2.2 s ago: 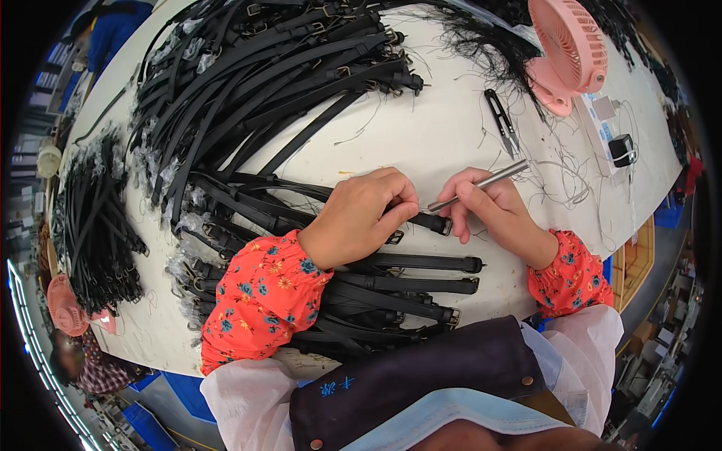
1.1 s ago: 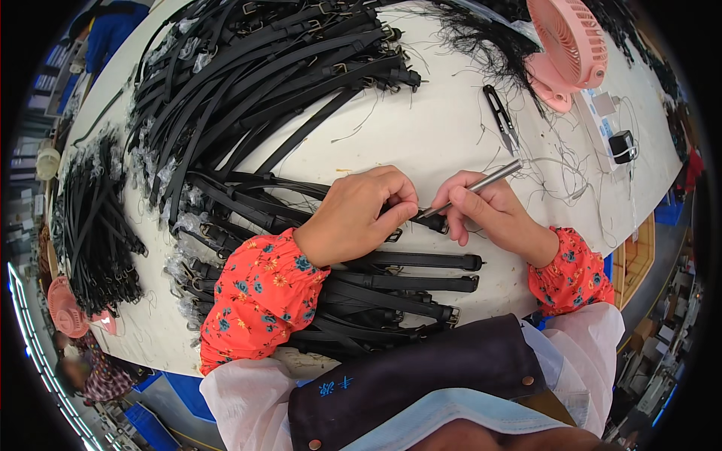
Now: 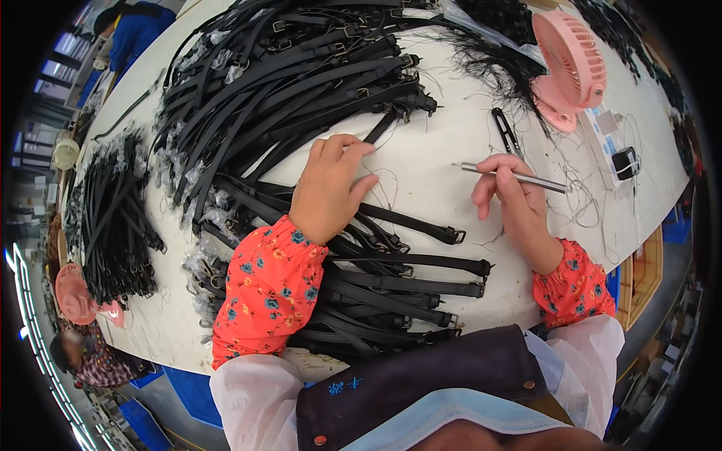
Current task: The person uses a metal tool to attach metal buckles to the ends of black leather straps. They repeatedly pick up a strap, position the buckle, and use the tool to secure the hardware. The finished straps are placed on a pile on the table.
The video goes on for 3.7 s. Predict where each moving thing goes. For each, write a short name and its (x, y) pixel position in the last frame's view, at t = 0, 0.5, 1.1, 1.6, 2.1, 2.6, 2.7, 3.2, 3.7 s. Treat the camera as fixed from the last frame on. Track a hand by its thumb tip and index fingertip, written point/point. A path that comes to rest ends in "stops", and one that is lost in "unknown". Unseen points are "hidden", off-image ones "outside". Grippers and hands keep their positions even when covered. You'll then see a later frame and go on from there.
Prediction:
silver pen-shaped metal tool: (513, 177) (484, 196) (478, 199) (477, 203) (477, 211) (504, 184) (510, 174) (493, 188) (490, 191)
black leather strap with buckle: (338, 167) (383, 193) (347, 187) (353, 187) stops
left hand: (368, 181)/(367, 154) (355, 201)/(363, 200) (420, 209)/(424, 189) (423, 211)/(430, 193) (426, 213)/(427, 204) (429, 206)/(430, 201) stops
right hand: (503, 170)/(477, 172) (466, 199)/(456, 183) (462, 211)/(456, 187) (461, 217)/(456, 194) (461, 224)/(455, 201) (484, 182)/(468, 172) (493, 174)/(469, 178) (479, 185)/(460, 204) (476, 188)/(458, 207)

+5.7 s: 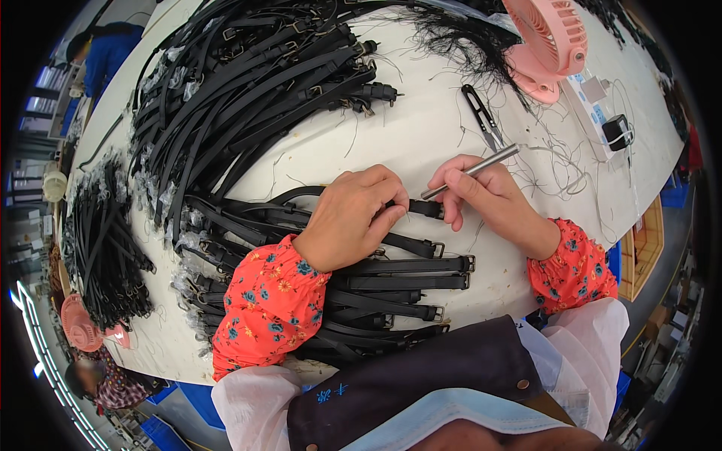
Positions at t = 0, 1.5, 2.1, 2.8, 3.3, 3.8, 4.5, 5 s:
silver pen-shaped metal tool: (469, 173) (471, 172) (466, 175) (471, 172) (470, 171) (471, 170) (472, 169) (484, 167)
left hand: (395, 211)/(395, 207) (398, 207)/(398, 203) (399, 206)/(398, 201) (402, 201)/(409, 192) (405, 197)/(404, 194) (404, 197)/(403, 194) (391, 176)/(387, 171) (385, 233)/(381, 208)

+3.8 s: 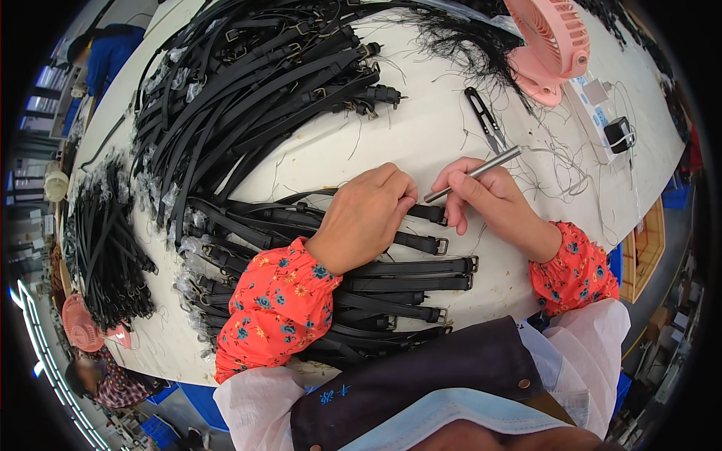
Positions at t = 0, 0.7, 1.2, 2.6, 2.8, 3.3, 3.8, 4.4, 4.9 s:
silver pen-shaped metal tool: (474, 173) (475, 171) (486, 169) (454, 194) (452, 196) (452, 200) (458, 192) (471, 177) (468, 177)
black leather strap with buckle: (327, 192) (323, 192) hidden (385, 232) stops
left hand: (407, 199)/(406, 197) (394, 178)/(390, 174) (388, 236)/(384, 210) (392, 203)/(395, 186) (395, 208)/(400, 194) (393, 194)/(392, 185) (392, 195)/(391, 190) (392, 188)/(392, 185) (391, 188)/(391, 184)

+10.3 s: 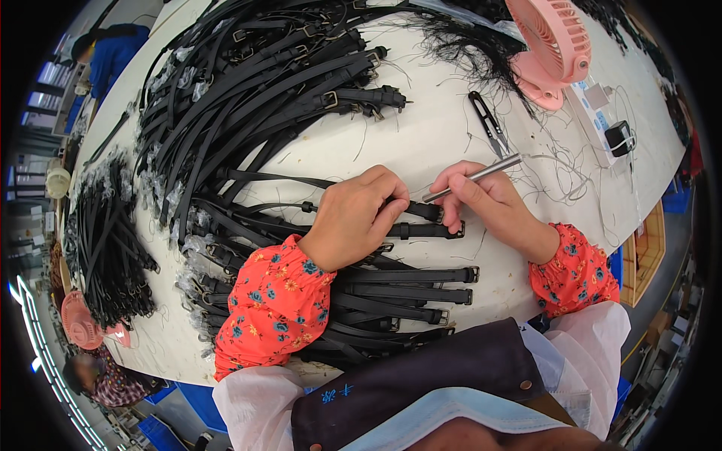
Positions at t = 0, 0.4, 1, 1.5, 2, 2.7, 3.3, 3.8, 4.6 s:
silver pen-shaped metal tool: (472, 179) (471, 179) (457, 235) (463, 245) (477, 191) (484, 161) (473, 176) (473, 176) (468, 182)
black leather strap with buckle: (320, 183) (322, 183) (312, 203) stops
black leather strap with buckle: hidden hidden hidden (271, 151) (320, 178) (329, 180) stops
left hand: (398, 203)/(398, 201) (399, 205)/(400, 201) (380, 242)/(378, 233) (325, 159)/(329, 147) (402, 217)/(406, 188) (409, 206)/(413, 200) (407, 203)/(407, 201) (405, 198)/(409, 192) (401, 211)/(404, 206)
right hand: (455, 176)/(435, 196) (455, 176)/(435, 196) (437, 243)/(418, 240) (440, 256)/(423, 252) (460, 191)/(436, 181) (479, 149)/(448, 174) (458, 170)/(438, 196) (458, 172)/(439, 201) (452, 181)/(435, 205)

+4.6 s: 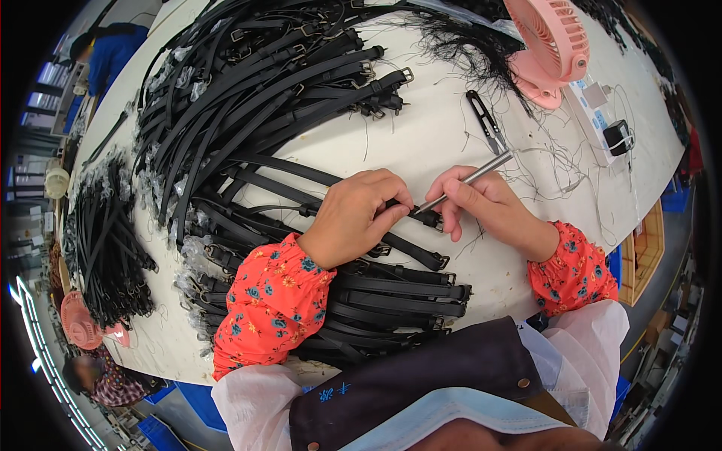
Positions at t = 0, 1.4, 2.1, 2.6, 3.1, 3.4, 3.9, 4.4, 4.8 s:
silver pen-shaped metal tool: (465, 182) (482, 168) (467, 183) (469, 179) (469, 178) (468, 179) (484, 168) (506, 163) (451, 203)
black leather strap with buckle: (325, 178) (322, 181) (324, 182) (324, 182) (325, 181) (325, 181) (300, 194) stops
black leather strap with buckle: (331, 108) (331, 108) (331, 108) (331, 108) (331, 108) (331, 108) (331, 108) (322, 181) (326, 192)
left hand: (399, 210)/(401, 206) (397, 221)/(403, 201) (394, 212)/(394, 204) (398, 203)/(402, 193) (399, 201)/(399, 197) (398, 200)/(398, 195) (389, 226)/(390, 204) (369, 191)/(373, 179) (394, 208)/(400, 180)
right hand: (449, 180)/(432, 204) (471, 160)/(444, 183) (449, 181)/(430, 202) (454, 175)/(433, 199) (453, 175)/(432, 199) (453, 176)/(432, 200) (471, 159)/(444, 178) (498, 154)/(464, 154) (435, 219)/(426, 192)

